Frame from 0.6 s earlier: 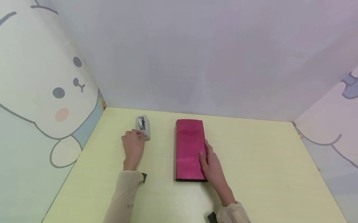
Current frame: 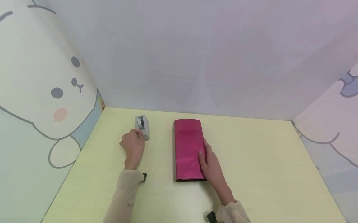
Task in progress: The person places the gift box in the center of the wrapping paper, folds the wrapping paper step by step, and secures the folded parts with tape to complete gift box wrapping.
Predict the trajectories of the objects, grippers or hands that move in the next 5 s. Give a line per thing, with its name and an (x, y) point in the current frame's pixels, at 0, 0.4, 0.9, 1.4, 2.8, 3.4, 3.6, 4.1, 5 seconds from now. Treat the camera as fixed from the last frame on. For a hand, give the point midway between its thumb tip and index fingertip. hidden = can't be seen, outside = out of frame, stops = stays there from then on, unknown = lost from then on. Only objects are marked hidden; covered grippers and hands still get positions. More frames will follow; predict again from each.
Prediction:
piece of clear tape: hidden hidden hidden hidden (144, 139) (144, 140) (145, 141) (170, 140) (197, 145)
left hand: (138, 133) (136, 133) (137, 132) (136, 133) (142, 141) (142, 144) (143, 143) (166, 142) (195, 151)

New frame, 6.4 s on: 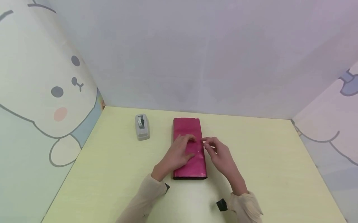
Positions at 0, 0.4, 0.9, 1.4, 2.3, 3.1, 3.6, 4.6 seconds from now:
left hand: (196, 149) (196, 149) (196, 151) (198, 154) (198, 156) (198, 157) (189, 152) (186, 157)
right hand: (205, 147) (201, 147) (203, 146) (202, 146) (200, 146) (200, 141) (203, 143) (198, 159)

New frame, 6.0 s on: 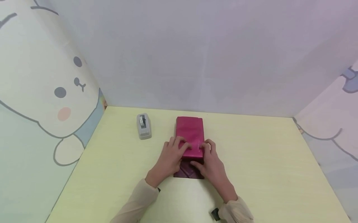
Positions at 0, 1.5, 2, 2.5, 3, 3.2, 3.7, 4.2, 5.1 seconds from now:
right hand: (197, 156) (204, 168) (199, 169) (195, 168) (195, 168) (196, 168) (198, 172) (199, 174) (200, 175)

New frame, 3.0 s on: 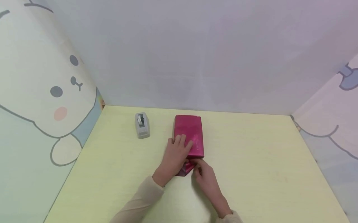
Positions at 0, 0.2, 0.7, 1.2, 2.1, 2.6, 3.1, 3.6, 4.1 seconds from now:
right hand: (194, 166) (194, 166) (197, 171) (198, 172) (199, 173) (190, 183) (194, 180) (204, 166) (197, 158)

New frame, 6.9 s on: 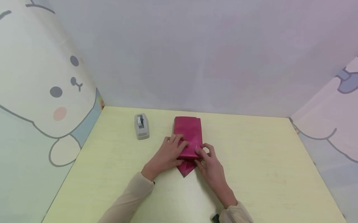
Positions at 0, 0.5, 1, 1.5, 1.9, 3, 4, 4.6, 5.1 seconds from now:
right hand: (195, 159) (196, 158) (195, 158) (197, 159) (188, 179) (190, 172) (188, 182) (191, 179) (194, 182)

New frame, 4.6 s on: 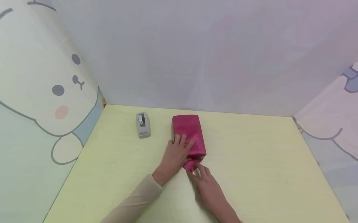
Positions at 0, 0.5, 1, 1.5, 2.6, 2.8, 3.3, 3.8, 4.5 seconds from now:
right hand: (193, 178) (195, 182) (198, 176) (204, 156) (202, 168) (192, 178) (189, 176) (189, 172) (189, 166)

